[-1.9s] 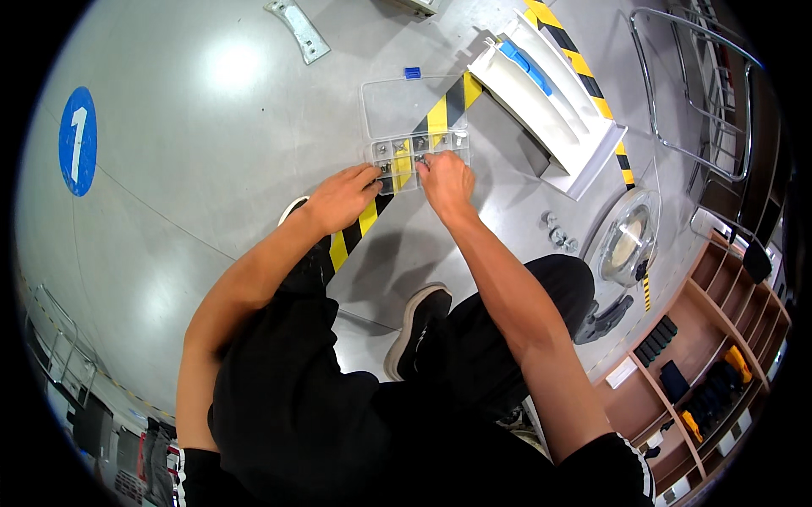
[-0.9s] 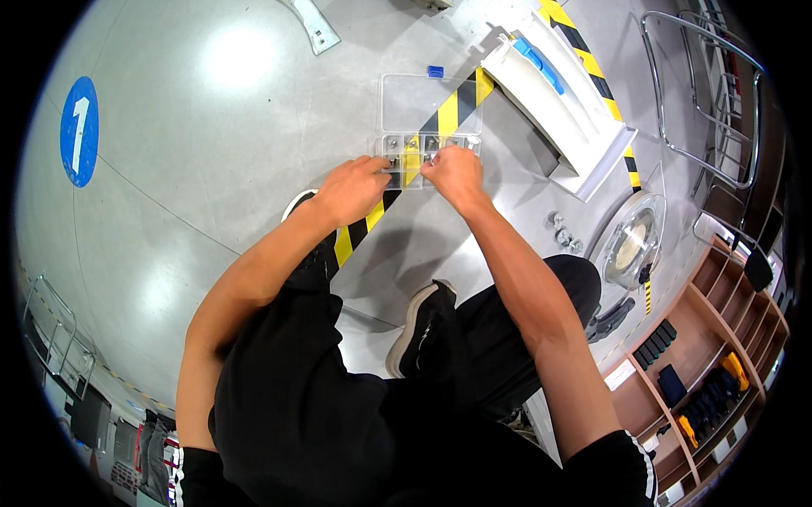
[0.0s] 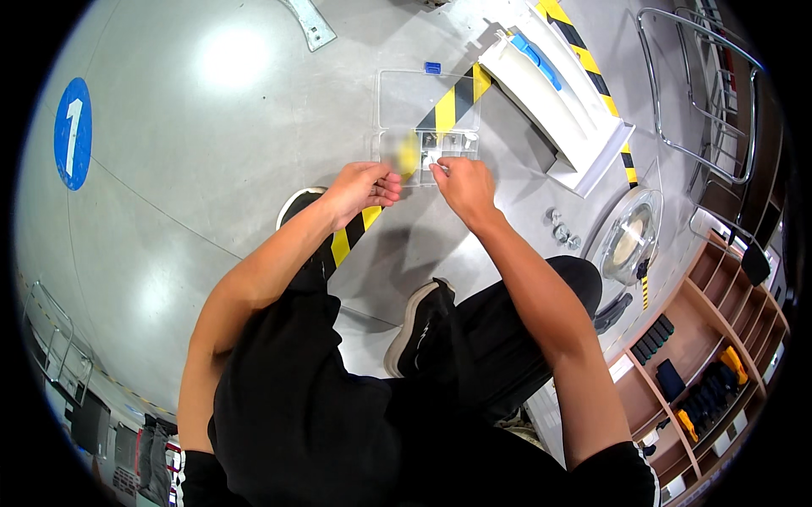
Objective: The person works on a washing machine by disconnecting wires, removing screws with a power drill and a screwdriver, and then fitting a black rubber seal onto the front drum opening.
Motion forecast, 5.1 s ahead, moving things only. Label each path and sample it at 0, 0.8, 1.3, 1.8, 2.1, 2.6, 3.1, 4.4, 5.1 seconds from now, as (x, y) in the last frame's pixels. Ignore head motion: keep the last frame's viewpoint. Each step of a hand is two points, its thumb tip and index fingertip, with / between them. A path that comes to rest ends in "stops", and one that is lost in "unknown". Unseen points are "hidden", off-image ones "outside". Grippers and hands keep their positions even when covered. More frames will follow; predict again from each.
handful of silver screws: (378, 189) (376, 187) (382, 188) (370, 186) (365, 182) (361, 181) (357, 181) (370, 184) (333, 254)
left hand: (389, 162)/(395, 181) (385, 162)/(393, 179) (396, 162)/(409, 182) (382, 160)/(392, 179) (375, 157)/(387, 177) (370, 154)/(385, 175) (355, 143)/(384, 169) (361, 143)/(399, 164) (345, 248)/(377, 233)
right hand: (434, 168)/(442, 171) (428, 164)/(433, 168) (402, 185)/(410, 186) (426, 157)/(428, 156) (425, 156)/(427, 158) (422, 153)/(421, 157) (422, 151)/(422, 153) (442, 158)/(442, 161) (452, 256)/(457, 251)

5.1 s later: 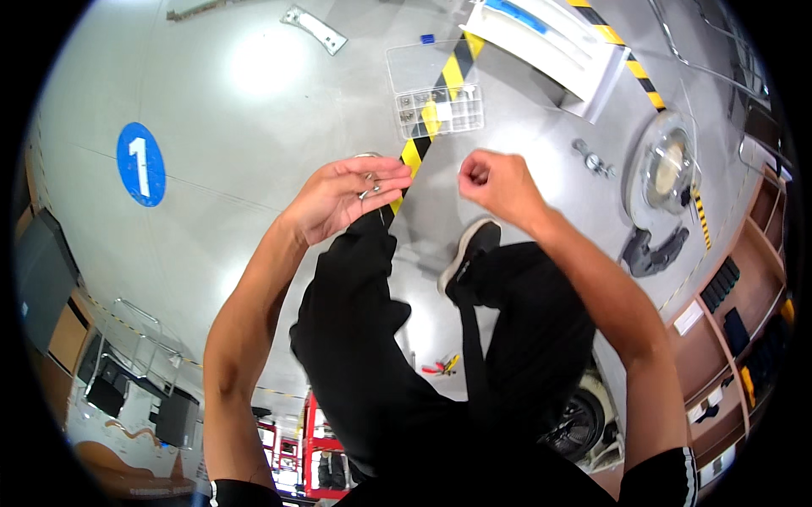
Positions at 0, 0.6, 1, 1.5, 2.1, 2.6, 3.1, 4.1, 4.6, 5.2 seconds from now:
handful of silver screws: (369, 186) outside hidden outside outside (570, 499) (574, 493) (584, 485) stops
single silver screw: hidden outside outside outside outside (535, 504) (541, 475) (552, 462) stops
left hand: (375, 180)/(398, 169) outside unknown
right hand: (464, 181)/(469, 177) outside outside outside outside outside/(533, 502) (540, 478)/(540, 473) (550, 463)/(551, 462) stops

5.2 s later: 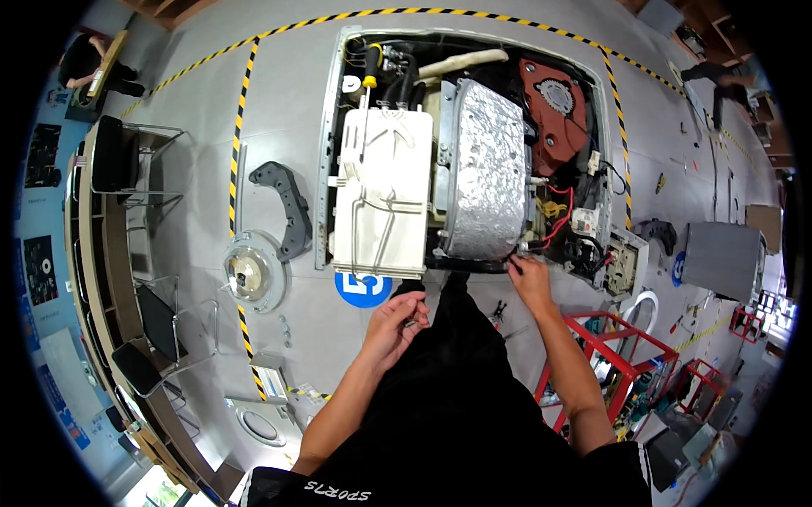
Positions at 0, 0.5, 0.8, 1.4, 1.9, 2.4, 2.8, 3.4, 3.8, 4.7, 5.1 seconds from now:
handful of silver screws: (409, 322) (401, 319) (399, 320) (410, 334) (401, 335) (400, 334) (395, 335) (392, 323) (392, 319) (382, 314) (361, 313)
single silver screw: hidden hidden hidden (424, 321) (443, 254) (440, 244) (439, 245) (443, 247) (441, 244) (442, 252) hidden
left hand: (410, 301)/(422, 296) (405, 298)/(416, 293) (405, 297)/(418, 291) (416, 309)/(440, 302) (407, 308)/(427, 304) (403, 309)/(424, 304) (398, 310)/(419, 306) (386, 299)/(415, 300) (379, 294)/(415, 294) (364, 295)/(404, 288) (346, 295)/(383, 276)
right hand: (507, 265)/(511, 258) (506, 269)/(513, 261) (484, 287)/(486, 278) (434, 320)/(432, 314) (444, 257)/(451, 259) (448, 256)/(448, 256) (445, 257)/(447, 254) (446, 255)/(453, 254) (442, 257)/(451, 257) (446, 267)/(451, 261) (430, 229)/(430, 220)

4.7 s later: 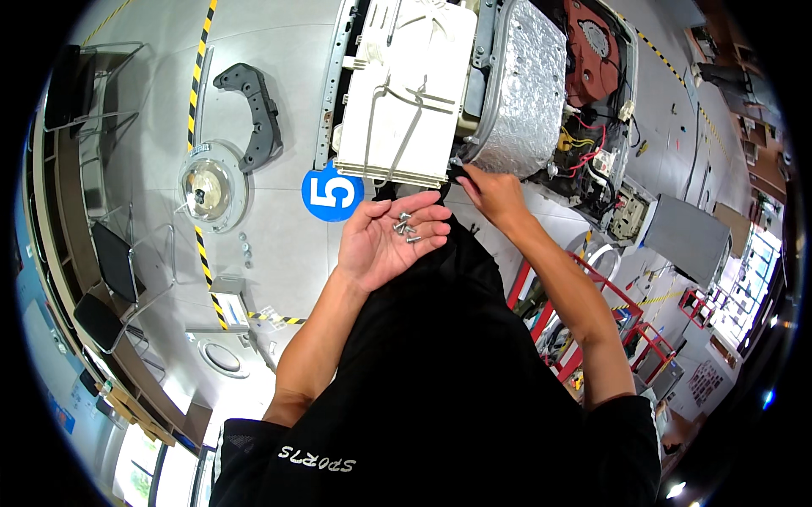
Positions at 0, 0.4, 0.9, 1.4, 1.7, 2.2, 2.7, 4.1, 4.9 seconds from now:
handful of silver screws: (406, 227) (389, 224) (364, 215) (343, 226) (353, 229) hidden hidden (501, 203) (521, 208)
yellow and black screwdriver: (396, 18) (396, 18) (396, 18) outside outside (617, 242) (579, 230) (583, 220) (592, 206)
left hand: (383, 202)/(436, 196) (369, 200)/(421, 178) (347, 195)/(380, 174) (323, 209)/(351, 208) (333, 197)/(367, 221) (475, 200)/(475, 222) (506, 184)/(508, 193) (512, 177)/(513, 186) (527, 179)/(538, 190)
right hand: (461, 180)/(468, 173) (476, 132)/(474, 122) (445, 9)/(446, 14) outside outside (583, 226)/(589, 221) (552, 218)/(557, 212) (570, 243)/(585, 225) (594, 235)/(610, 207)

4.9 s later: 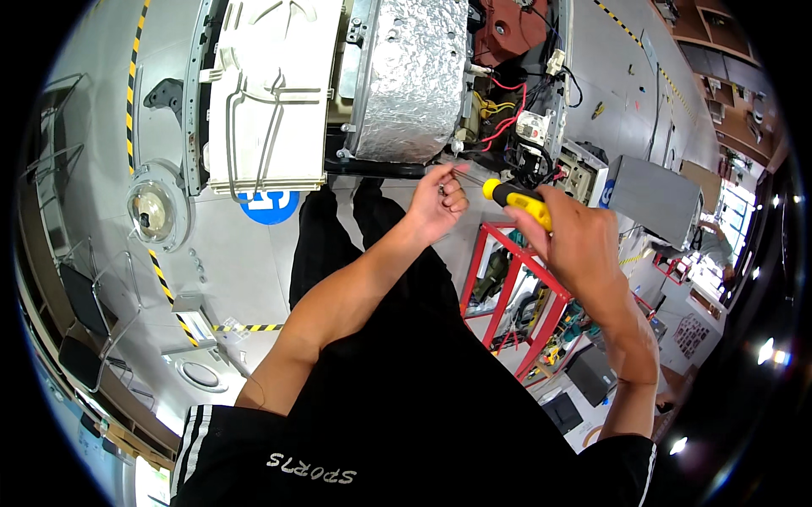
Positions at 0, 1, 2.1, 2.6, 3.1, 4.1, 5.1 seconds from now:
yellow and black screwdriver: (500, 193) (502, 186) (509, 181) (458, 206) (454, 180) (447, 137) (471, 155)
left hand: (447, 159)/(460, 170) (461, 157)/(471, 170) (377, 185)/(383, 190) (356, 154)/(358, 173) (331, 168)/(334, 154) (336, 134)/(321, 125) (345, 135)/(334, 112)
right hand: (520, 222)/(538, 185) (537, 221)/(544, 185) (524, 184)/(543, 151) (516, 230)/(549, 185) unknown

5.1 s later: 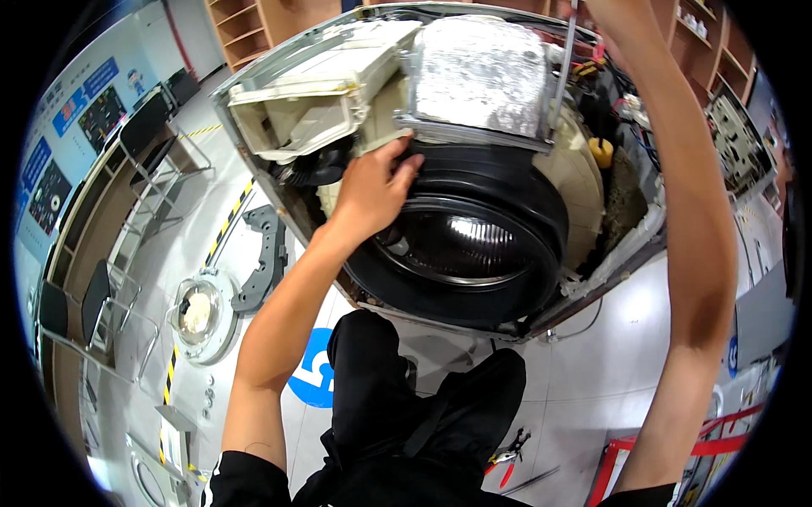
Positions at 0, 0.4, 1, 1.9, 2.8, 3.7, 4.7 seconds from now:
yellow and black screwdriver: (566, 57) (551, 77) (555, 78) (563, 53) (598, 201) (567, 228) (626, 231)
left hand: (415, 160)/(406, 140) (407, 159)/(397, 142) (405, 159)/(396, 166) (414, 168)/(405, 158) (426, 188)/(425, 160) (419, 184)/(418, 170) (342, 299)/(350, 285)
right hand: outside outside outside outside (572, 183)/(580, 176) (540, 222)/(553, 209) (593, 207)/(594, 198)

